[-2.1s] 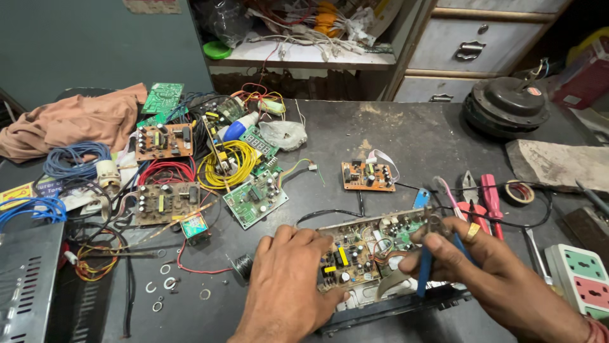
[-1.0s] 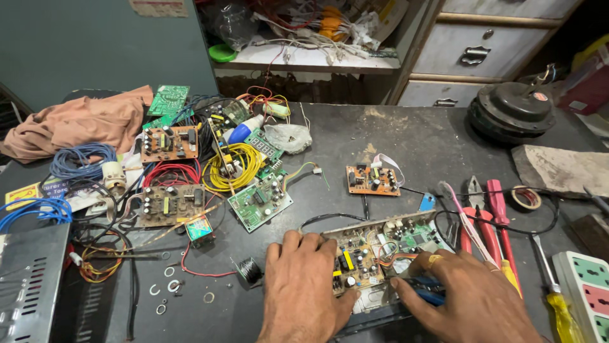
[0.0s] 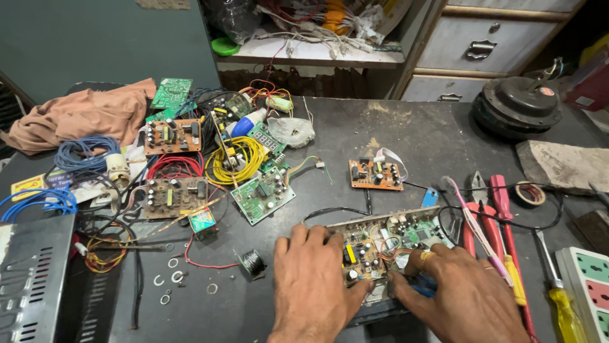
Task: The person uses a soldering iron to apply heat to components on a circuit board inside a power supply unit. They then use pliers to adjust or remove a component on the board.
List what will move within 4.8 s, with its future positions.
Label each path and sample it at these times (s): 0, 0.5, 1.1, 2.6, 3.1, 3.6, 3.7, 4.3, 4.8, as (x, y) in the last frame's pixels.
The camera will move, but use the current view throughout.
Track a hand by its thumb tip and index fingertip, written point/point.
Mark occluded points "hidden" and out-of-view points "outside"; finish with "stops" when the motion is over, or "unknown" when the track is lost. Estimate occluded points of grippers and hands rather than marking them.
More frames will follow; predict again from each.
blue-handled cutting pliers: (420, 282) (420, 280) (420, 282) (433, 276) (444, 267) (432, 286) (423, 287) (419, 288) (421, 295)
right hand: (396, 282)/(410, 268) (399, 283)/(413, 267) (397, 283)/(411, 270) (410, 280)/(421, 269) (421, 283)/(436, 246) (411, 297)/(409, 272) (408, 299)/(407, 277) (400, 297)/(408, 279) (416, 310)/(416, 279)

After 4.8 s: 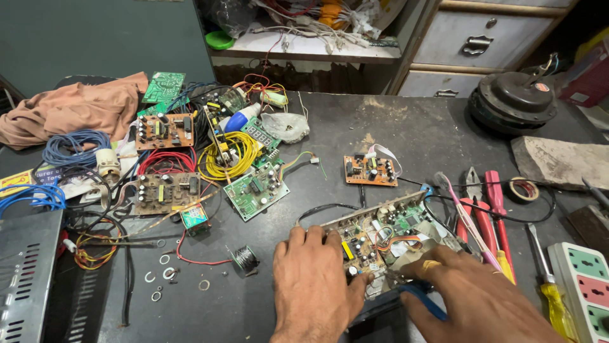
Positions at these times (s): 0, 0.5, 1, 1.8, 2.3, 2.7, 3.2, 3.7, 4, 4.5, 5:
blue-handled cutting pliers: (415, 290) (409, 285) (407, 283) (413, 281) (415, 281) (419, 277) (415, 252) (398, 254) (402, 253) (423, 245) (405, 249)
left hand: (367, 279)/(334, 242) (368, 278)/(333, 244) (367, 277)/(333, 243) (366, 277)/(335, 242) (369, 277)/(334, 243) (367, 275)/(333, 239) (369, 281)/(339, 238) (366, 283)/(339, 233) (366, 282)/(339, 229) (363, 284)/(334, 226) (357, 291)/(332, 233)
right hand: (409, 305)/(409, 274) (404, 300)/(408, 271) (401, 297)/(407, 270) (409, 293)/(407, 268) (412, 294)/(407, 274) (409, 290)/(405, 264) (410, 264)/(407, 233) (387, 260)/(388, 232) (388, 260)/(386, 228) (413, 259)/(403, 226) (399, 262)/(385, 229)

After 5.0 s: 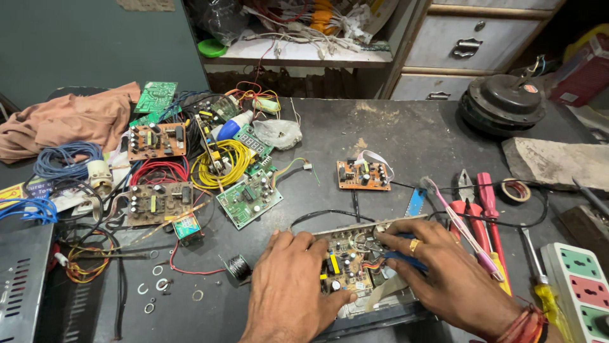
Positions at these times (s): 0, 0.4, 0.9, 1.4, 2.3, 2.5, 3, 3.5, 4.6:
blue-handled cutting pliers: (398, 255) (398, 255) (399, 255) (399, 256) (391, 252) (390, 252) (401, 250) (369, 287) (335, 253)
left hand: (349, 300)/(324, 242) (348, 299)/(325, 241) (347, 298)/(325, 241) (348, 299)/(324, 240) (338, 299)/(319, 238) (336, 299)/(320, 235) (340, 277)/(316, 231) (300, 286)/(298, 247) (322, 315)/(291, 247)
right hand: (392, 269)/(377, 236) (391, 266)/(374, 232) (392, 265)/(373, 234) (395, 268)/(379, 238) (389, 262)/(376, 233) (391, 265)/(374, 235) (390, 256)/(379, 233) (349, 292)/(355, 262) (324, 264)/(323, 232)

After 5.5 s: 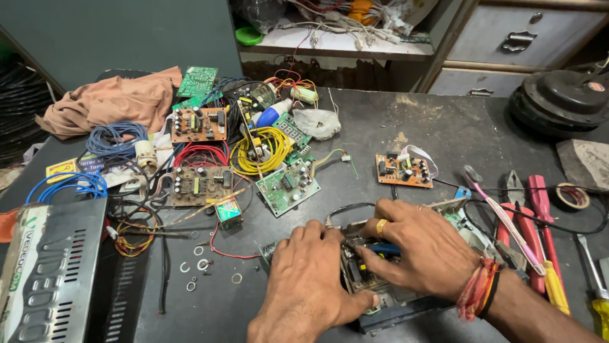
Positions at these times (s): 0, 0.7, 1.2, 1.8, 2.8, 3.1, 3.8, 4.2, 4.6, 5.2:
blue-handled cutting pliers: (377, 247) (379, 248) (381, 248) (406, 245) (402, 299) (405, 302) (397, 298) (398, 296) (399, 294) (407, 292)
open metal power supply unit with circuit boards: (416, 263) (417, 263) (416, 263) (416, 263) (422, 268) (422, 270) (421, 271) (426, 272) stops
left hand: (369, 304)/(334, 240) (369, 303)/(335, 236) (368, 304)/(335, 235) (368, 303)/(336, 232) (346, 293)/(339, 234) (345, 269)/(337, 239) (332, 286)/(338, 236) (357, 270)/(342, 237) stops
right hand: (363, 257)/(366, 236) (365, 257)/(364, 234) (368, 256)/(368, 232) (385, 253)/(388, 226) (384, 303)/(390, 272) (388, 297)/(395, 277) (376, 293)/(382, 277) (373, 284)/(391, 278) (374, 283)/(390, 277) (379, 287)/(391, 274)

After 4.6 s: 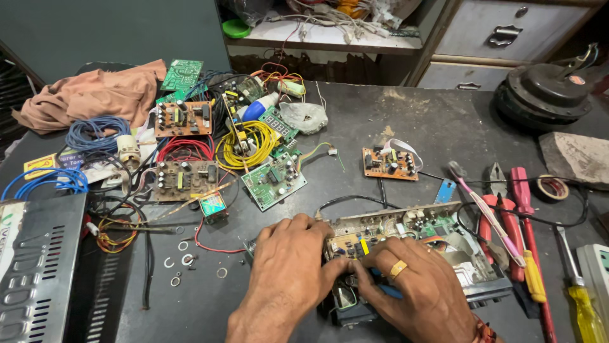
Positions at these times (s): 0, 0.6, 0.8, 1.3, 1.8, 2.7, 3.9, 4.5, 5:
blue-handled cutting pliers: (381, 283) (387, 281) (396, 278) (422, 273) (401, 277) (408, 273) (410, 272) (432, 250) (432, 250)
open metal power supply unit with circuit boards: (407, 263) (408, 260) (410, 259) (408, 259) (409, 254) (407, 253) stops
left hand: (342, 264)/(327, 230) (346, 261)/(327, 231) (346, 263)/(327, 231) (352, 265)/(329, 233) (349, 260)/(327, 232) (352, 261)/(325, 232) (344, 281)/(326, 233) (336, 281)/(330, 235) (338, 275)/(329, 239)
right hand: (357, 273)/(372, 267) (361, 277)/(372, 264) (362, 275)/(372, 260) (383, 263)/(396, 259) (371, 272)/(395, 268) (373, 260)/(393, 252) (391, 252)/(409, 260) (395, 236)/(409, 238) (395, 235)/(412, 238)

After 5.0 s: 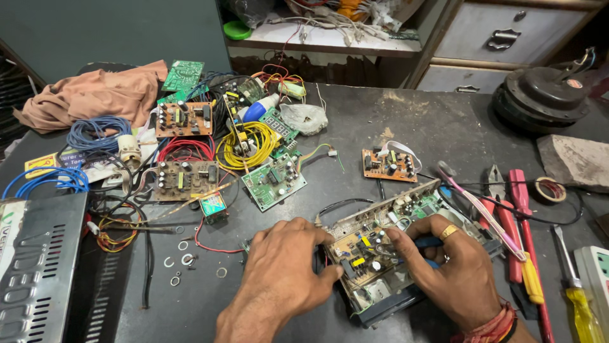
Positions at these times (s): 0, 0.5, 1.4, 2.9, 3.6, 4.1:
blue-handled cutting pliers: (428, 251) (427, 254) (401, 273) (414, 265) (413, 279) (412, 282)
right hand: (392, 236)/(409, 239) (398, 254)/(409, 245) (374, 274)/(381, 262) (384, 267)/(401, 260) (386, 264)/(404, 265) (377, 268)/(404, 275)

